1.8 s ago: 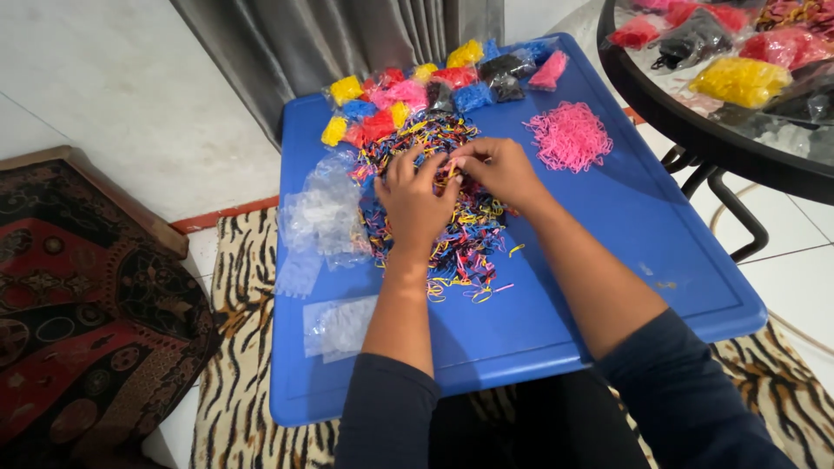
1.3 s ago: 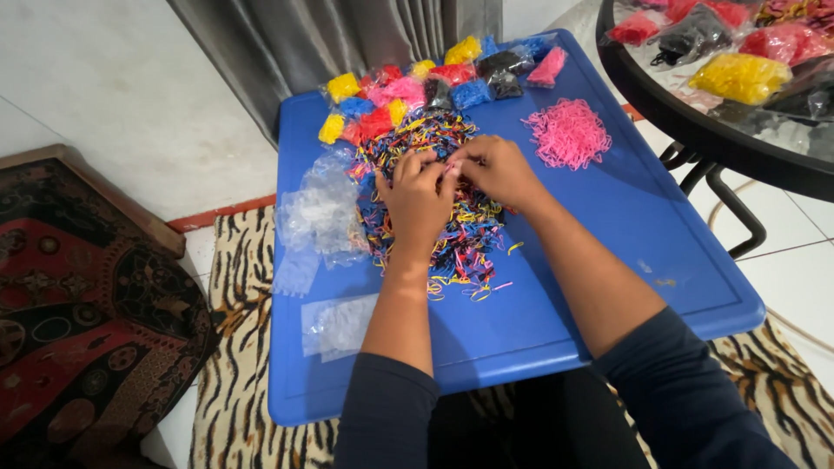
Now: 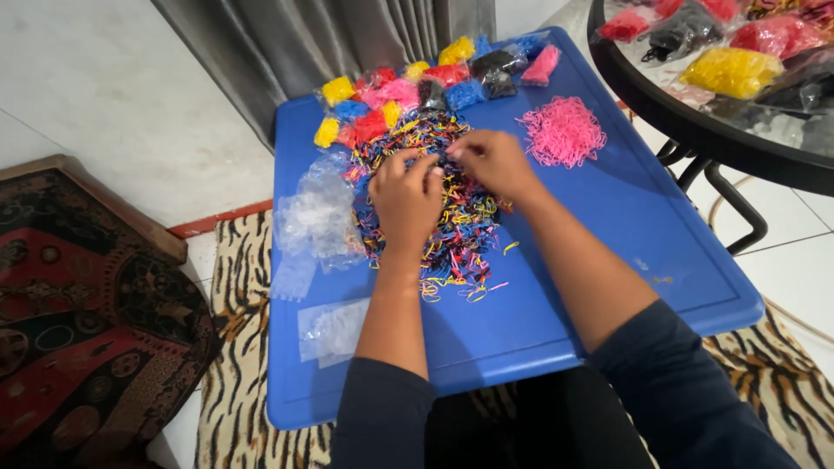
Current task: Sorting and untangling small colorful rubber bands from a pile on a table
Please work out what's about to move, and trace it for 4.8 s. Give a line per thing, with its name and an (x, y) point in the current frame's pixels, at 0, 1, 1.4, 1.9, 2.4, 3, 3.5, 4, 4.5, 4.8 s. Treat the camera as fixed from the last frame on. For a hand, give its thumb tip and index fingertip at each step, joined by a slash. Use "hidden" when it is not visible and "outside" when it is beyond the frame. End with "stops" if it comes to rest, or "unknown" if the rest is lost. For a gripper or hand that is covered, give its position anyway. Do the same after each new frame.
pile of multicolored rubber bands: (434, 199) (434, 199) (434, 198) (433, 198) (429, 213) stops
left hand: (437, 173)/(436, 160) (451, 178)/(444, 177) (424, 175)/(424, 166) (421, 176)/(419, 173) (398, 170)/(392, 161) (376, 162)/(375, 148) (402, 163)/(397, 151) (438, 179)/(420, 157) (422, 174)/(412, 154) (426, 178)/(414, 159)
right hand: (451, 153)/(448, 151) (491, 146)/(491, 145) (486, 160)/(482, 155) (450, 188)/(442, 171) (401, 129)/(428, 114) (406, 198)/(399, 157) (423, 230)/(404, 209) (468, 220)/(451, 179) (478, 122)/(469, 122) (468, 128)/(466, 125)

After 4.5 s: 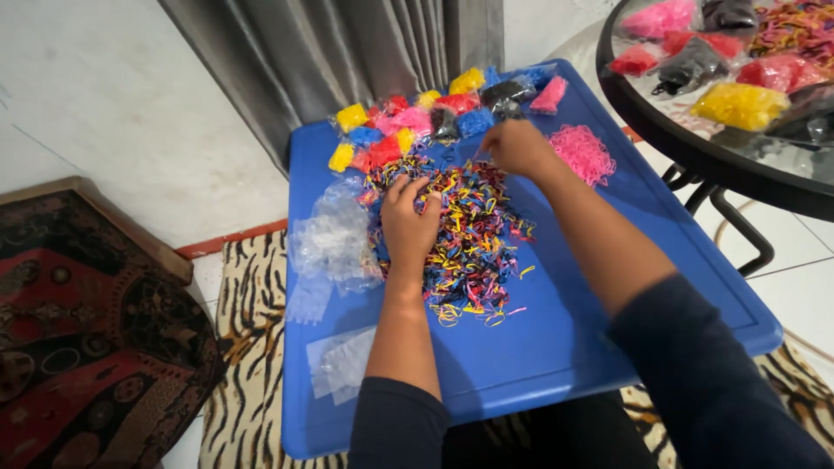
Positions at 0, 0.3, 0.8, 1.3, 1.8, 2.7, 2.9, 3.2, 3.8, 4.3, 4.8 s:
left hand: (437, 198)/(427, 179) (441, 202)/(429, 184) (440, 202)/(431, 185) (445, 197)/(435, 178) (447, 202)/(443, 197) (451, 204)/(422, 175) (444, 209)/(414, 177) (446, 211)/(422, 174) (434, 212)/(407, 164) (438, 209)/(426, 177) (438, 211)/(435, 206)
right hand: (489, 148)/(479, 148) (477, 153)/(474, 150) (516, 156)/(513, 155) (472, 161)/(469, 160) (452, 173)/(450, 170) (483, 186)/(471, 182) (443, 190)/(437, 184) (444, 192)/(443, 191) (427, 208)/(426, 202) (447, 188)/(444, 189) (445, 201)/(442, 197)

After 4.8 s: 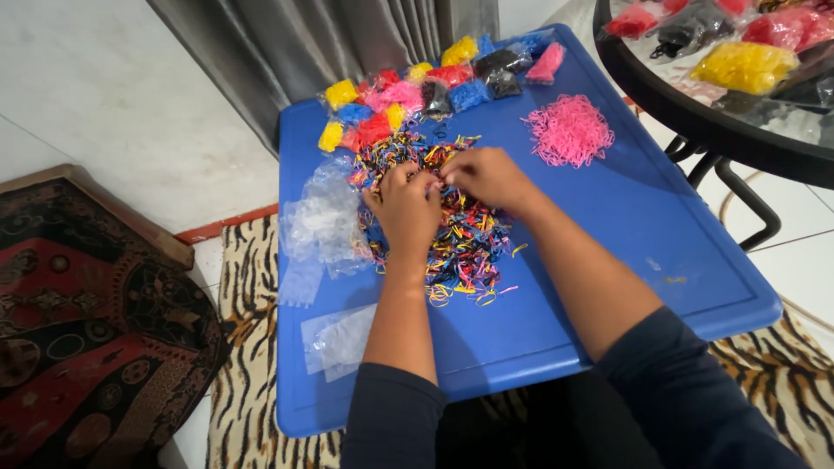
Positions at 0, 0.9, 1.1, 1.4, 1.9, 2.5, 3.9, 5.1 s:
left hand: (435, 189)/(432, 184) (427, 173)/(427, 171) (419, 173)/(420, 166) (428, 175)/(431, 167) (446, 187)/(449, 179) (430, 180)/(430, 177) (555, 230)/(548, 209) (425, 188)/(426, 175)
right hand: (442, 178)/(438, 175) (434, 174)/(426, 158) (444, 168)/(438, 162) (430, 173)/(426, 163) (551, 133)/(552, 130) (443, 172)/(438, 163) (528, 150)/(524, 143) (465, 152)/(458, 147)

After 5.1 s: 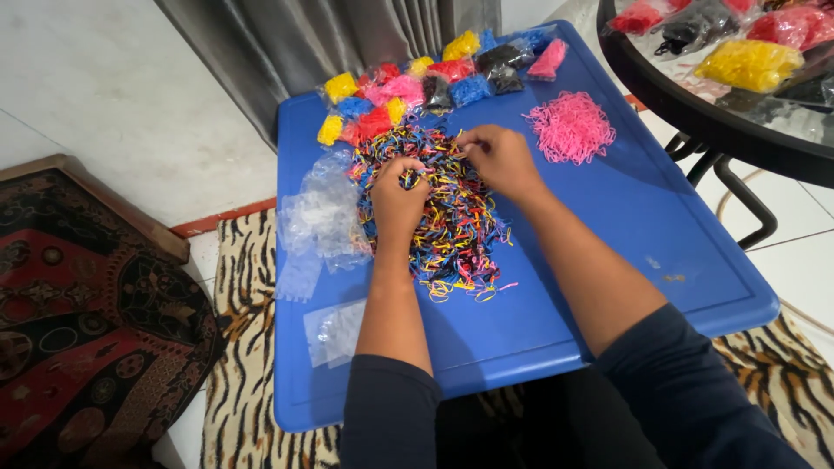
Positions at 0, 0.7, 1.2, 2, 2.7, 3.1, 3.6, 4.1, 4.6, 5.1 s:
left hand: (424, 184)/(425, 170) (418, 179)/(421, 169) (417, 179)/(420, 169) (431, 169)/(428, 150) (421, 161)/(422, 160) (410, 157)/(410, 157) (431, 170)/(422, 155) (422, 168)/(418, 162) (421, 163)/(413, 156) (433, 168)/(428, 160)
right hand: (465, 148)/(458, 143) (454, 155)/(450, 151) (479, 142)/(471, 136) (446, 157)/(444, 148) (439, 159)/(437, 155) (435, 166)/(427, 155) (494, 122)/(490, 119) (473, 156)/(463, 146) (439, 165)/(437, 157) (431, 159)/(430, 154)

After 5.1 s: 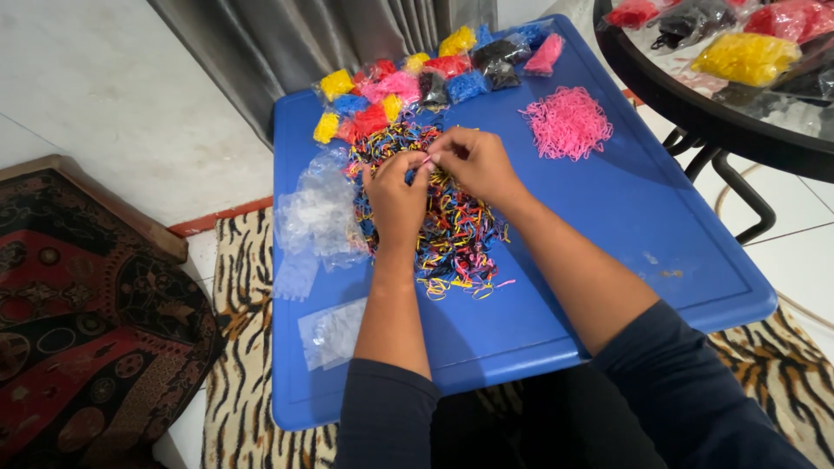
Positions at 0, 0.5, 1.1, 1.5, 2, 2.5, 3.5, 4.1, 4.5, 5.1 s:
pink rubber band: (427, 159) (528, 128) hidden hidden hidden hidden hidden hidden hidden hidden
left hand: (433, 167)/(427, 159) (434, 170)/(431, 162) (491, 191)/(474, 179) (429, 185)/(425, 168) (414, 177)/(411, 162) (414, 172)/(409, 157) (415, 163)/(417, 163) (443, 173)/(438, 167) (493, 197)/(486, 183) (428, 174)/(426, 172)
right hand: (431, 158)/(430, 153) (536, 127)/(534, 125) (489, 156)/(481, 149) (477, 166)/(465, 163) (452, 166)/(447, 163) (431, 163)/(428, 161) (435, 154)/(430, 148) (543, 121)/(544, 118) (490, 166)/(488, 164) (455, 170)/(454, 172)

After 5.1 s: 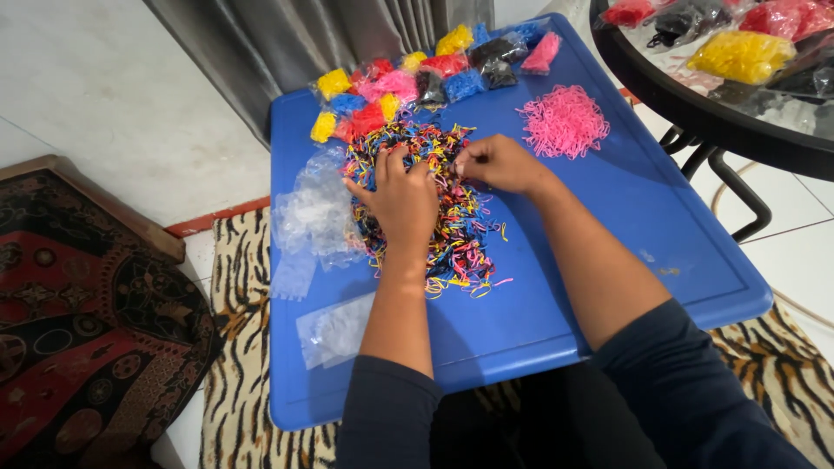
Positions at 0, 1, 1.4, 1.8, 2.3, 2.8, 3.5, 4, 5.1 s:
left hand: (426, 173)/(424, 171) (440, 174)/(438, 173) (442, 178)/(440, 177) (431, 170)/(428, 165) (453, 171)/(451, 175) (421, 168)/(414, 164) (444, 175)/(441, 165) (391, 164)/(386, 149) (415, 180)/(404, 144)
right hand: (453, 170)/(451, 171) (475, 154)/(473, 147) (547, 125)/(545, 124) (508, 138)/(499, 136) (475, 163)/(468, 155) (490, 182)/(487, 176) (450, 178)/(449, 174) (504, 155)/(499, 147) (468, 171)/(454, 153)

